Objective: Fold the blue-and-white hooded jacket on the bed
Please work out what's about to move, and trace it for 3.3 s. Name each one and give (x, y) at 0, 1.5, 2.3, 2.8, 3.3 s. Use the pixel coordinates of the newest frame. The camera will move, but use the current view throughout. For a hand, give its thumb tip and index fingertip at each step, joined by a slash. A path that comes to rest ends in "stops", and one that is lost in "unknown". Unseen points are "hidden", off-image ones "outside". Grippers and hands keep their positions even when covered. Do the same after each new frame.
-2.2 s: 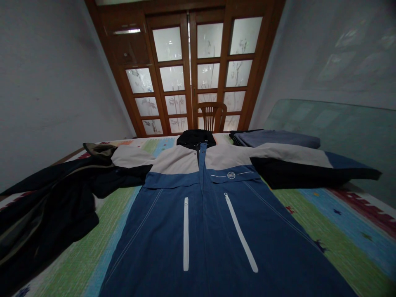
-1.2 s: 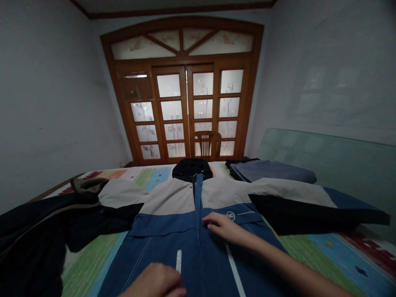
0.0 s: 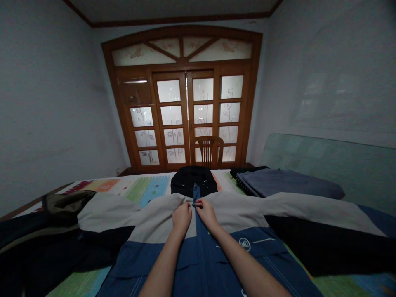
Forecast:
blue-and-white hooded jacket: (198, 247) (199, 251) (198, 242) (197, 238) (195, 244)
left hand: (187, 209)/(189, 208) (189, 208)/(190, 210) (191, 202)/(191, 194) stops
right hand: (199, 207)/(194, 203) (193, 208)/(192, 207) (198, 198)/(196, 192) (192, 193)/(195, 186) (191, 195)/(190, 190)

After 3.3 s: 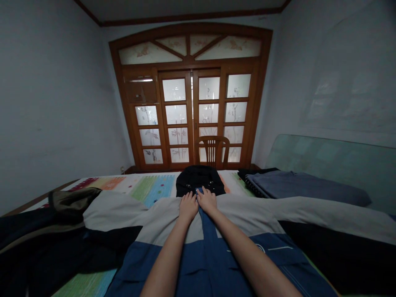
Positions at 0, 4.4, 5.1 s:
blue-and-white hooded jacket: (201, 246) hidden (208, 268)
left hand: (196, 201)/(196, 195) (297, 254)/(284, 222) (173, 261)/(179, 243)

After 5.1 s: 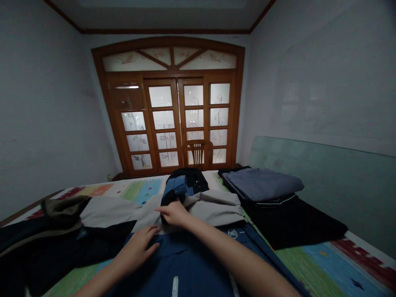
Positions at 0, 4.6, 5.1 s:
blue-and-white hooded jacket: (186, 247) (195, 240) (193, 240)
right hand: (164, 213)/(155, 210) (221, 182)/(222, 182) (220, 179)/(218, 180)

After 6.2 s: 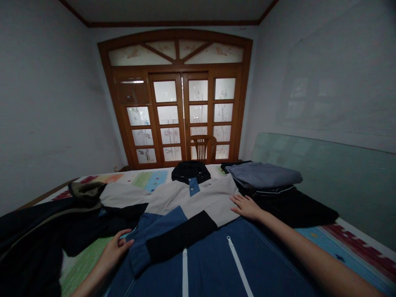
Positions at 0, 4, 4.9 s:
right hand: (231, 208)/(229, 198) (233, 211)/(228, 205) (183, 221)/(173, 205)

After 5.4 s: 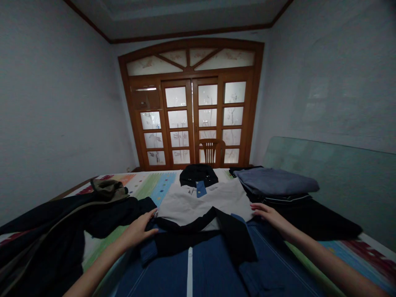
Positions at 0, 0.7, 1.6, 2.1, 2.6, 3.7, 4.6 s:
blue-and-white hooded jacket: (201, 239) (203, 238) (207, 236) (207, 228) (201, 230) (198, 227) (201, 230)
left hand: (153, 226)/(156, 208) (149, 216)/(160, 201) (160, 209)/(169, 194) (176, 188)/(172, 191) (159, 194)/(152, 197) (163, 192)/(159, 195) (162, 209)/(159, 200)
right hand: (253, 209)/(247, 207) (253, 268)/(238, 252) (281, 241)/(272, 237) (273, 245)/(266, 230) unknown

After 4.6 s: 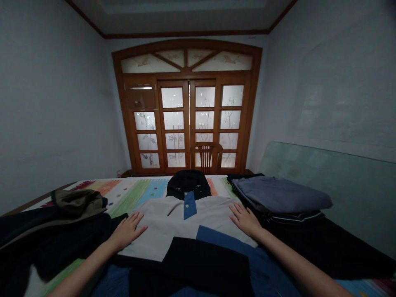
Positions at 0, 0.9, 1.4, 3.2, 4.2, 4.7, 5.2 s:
blue-and-white hooded jacket: (193, 249) (193, 249) (193, 249) (189, 243) (193, 251) (190, 246) (189, 240)
left hand: (144, 228)/(142, 216) (116, 282)/(121, 259) (131, 224)/(134, 214) (155, 217)/(159, 210) (138, 223)/(153, 211) (153, 200)/(155, 200) (154, 206)/(162, 197)
right hand: (231, 216)/(230, 207) (258, 269)/(250, 248) (254, 243)/(249, 242) (234, 242)/(235, 248) unknown

